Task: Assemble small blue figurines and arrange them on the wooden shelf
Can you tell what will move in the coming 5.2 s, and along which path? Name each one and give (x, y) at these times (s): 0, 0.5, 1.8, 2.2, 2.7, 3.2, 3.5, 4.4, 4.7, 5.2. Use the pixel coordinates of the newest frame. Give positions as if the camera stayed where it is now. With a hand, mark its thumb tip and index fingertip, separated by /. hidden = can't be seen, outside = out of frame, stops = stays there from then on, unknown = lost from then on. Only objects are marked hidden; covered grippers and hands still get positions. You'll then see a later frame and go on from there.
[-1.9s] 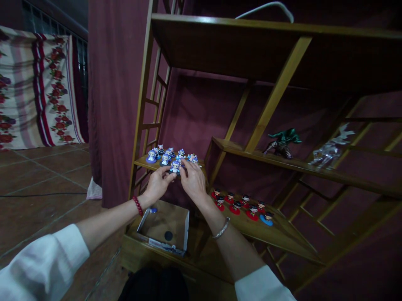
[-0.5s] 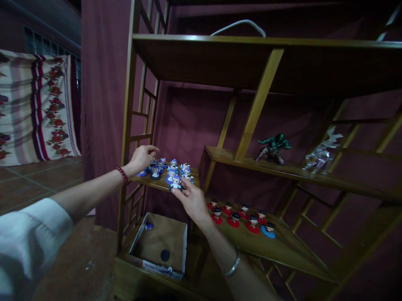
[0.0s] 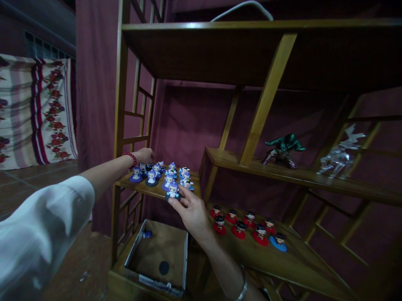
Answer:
blue and white figurine with dark base: (173, 192) (173, 190) (173, 190) (173, 191) (173, 190) (173, 190) (173, 190) (173, 186) (173, 177) (178, 172)
left hand: (150, 162)/(155, 160) (150, 165)/(156, 165) (149, 165)/(154, 166) (153, 164)/(159, 162) (162, 166)/(163, 165) (161, 166)/(162, 165) (160, 163)/(165, 161) (154, 164)/(159, 164) (148, 164)/(150, 163) (142, 172)/(148, 169)
right hand: (170, 198)/(173, 185) (171, 199)/(173, 185) (170, 199)/(172, 186) (170, 199)/(172, 186) (170, 198)/(172, 185) (170, 199)/(173, 186) (171, 199)/(174, 185) (170, 193)/(174, 176) (169, 183)/(175, 168) (172, 177)/(180, 164)

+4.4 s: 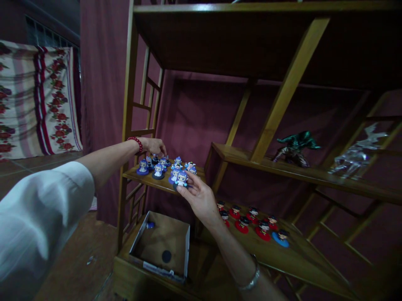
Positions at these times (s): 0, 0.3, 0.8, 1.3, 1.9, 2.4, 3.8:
blue and white figurine with dark base: (182, 180) (182, 171) (186, 166) (188, 166) (189, 168) (188, 173) (187, 172)
left hand: (161, 158)/(165, 158) (155, 158)/(157, 157) (149, 165)/(154, 163) (150, 163)/(153, 162) (160, 158)/(162, 156) (164, 165)/(168, 164) (158, 155)/(159, 154)
right hand: (179, 187)/(182, 171) (178, 177)/(183, 163) (182, 171)/(189, 158) (183, 171)/(190, 159) (185, 174)/(190, 161) (185, 179)/(190, 166) (182, 179)/(188, 167)

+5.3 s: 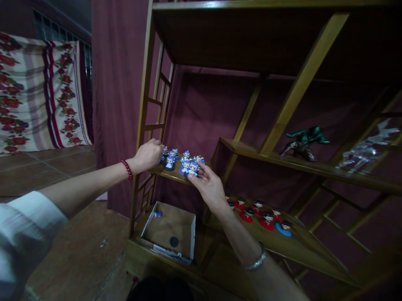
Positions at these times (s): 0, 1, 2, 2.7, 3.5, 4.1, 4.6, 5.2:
blue and white figurine with dark base: (193, 169) (191, 169) (199, 178) (199, 177) (197, 179) (200, 174) (201, 158) (196, 167)
left hand: (164, 154)/(164, 151) (171, 162)/(171, 155) (188, 168)/(185, 159) (184, 166)/(181, 162) (189, 185)/(195, 175) (194, 184)/(196, 174) (185, 160)/(190, 157) (192, 178)/(194, 163)
right hand: (189, 175)/(194, 163) (187, 174)/(191, 163) (195, 185)/(198, 174) (194, 182)/(197, 172) (195, 185)/(197, 173) (196, 179)/(197, 171) (201, 161)/(200, 156) (196, 171)/(196, 164)

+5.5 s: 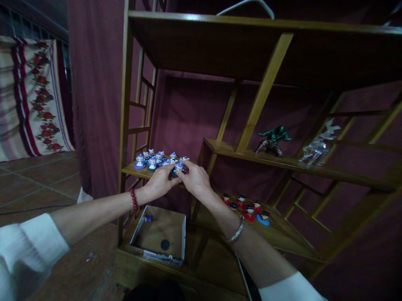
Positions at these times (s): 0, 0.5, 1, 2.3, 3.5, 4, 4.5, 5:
blue and white figurine with dark base: (179, 168) (185, 148) hidden hidden (176, 154) stops
left hand: (179, 178)/(179, 171) (183, 158)/(183, 150) (173, 148)/(174, 147) (170, 156)/(174, 154) (167, 153)/(170, 151) (164, 157)/(166, 154) (155, 153)/(160, 153) (153, 156)/(156, 158)
right hand: (179, 171)/(180, 166) (185, 153)/(186, 147) (191, 152)/(190, 146) (188, 149)/(188, 144) (178, 155)/(177, 151) stops

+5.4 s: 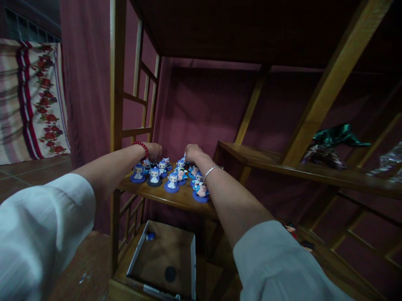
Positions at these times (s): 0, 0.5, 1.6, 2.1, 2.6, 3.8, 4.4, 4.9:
left hand: (152, 162)/(155, 166) (165, 160)/(169, 159) (163, 167)/(167, 166) (162, 166)/(166, 165) (173, 158)/(178, 159) (176, 165)/(178, 162) (176, 166)/(178, 162) (181, 163)/(186, 159)
right hand: (187, 162)/(186, 156) (187, 161)/(186, 155) (186, 161)/(185, 156) (187, 160)/(186, 155) (186, 159)/(186, 153) (187, 166)/(185, 160) (186, 171)/(185, 163) unknown

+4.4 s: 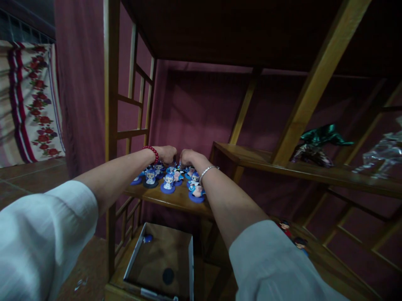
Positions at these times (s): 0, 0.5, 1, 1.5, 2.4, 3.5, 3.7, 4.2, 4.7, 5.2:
left hand: (172, 167)/(174, 163) (177, 164)/(182, 159) (180, 167)/(182, 165) (182, 168)/(184, 167) (183, 170)/(186, 168) (178, 154)/(182, 154) (179, 161)/(182, 164) (178, 214)/(187, 207) stops

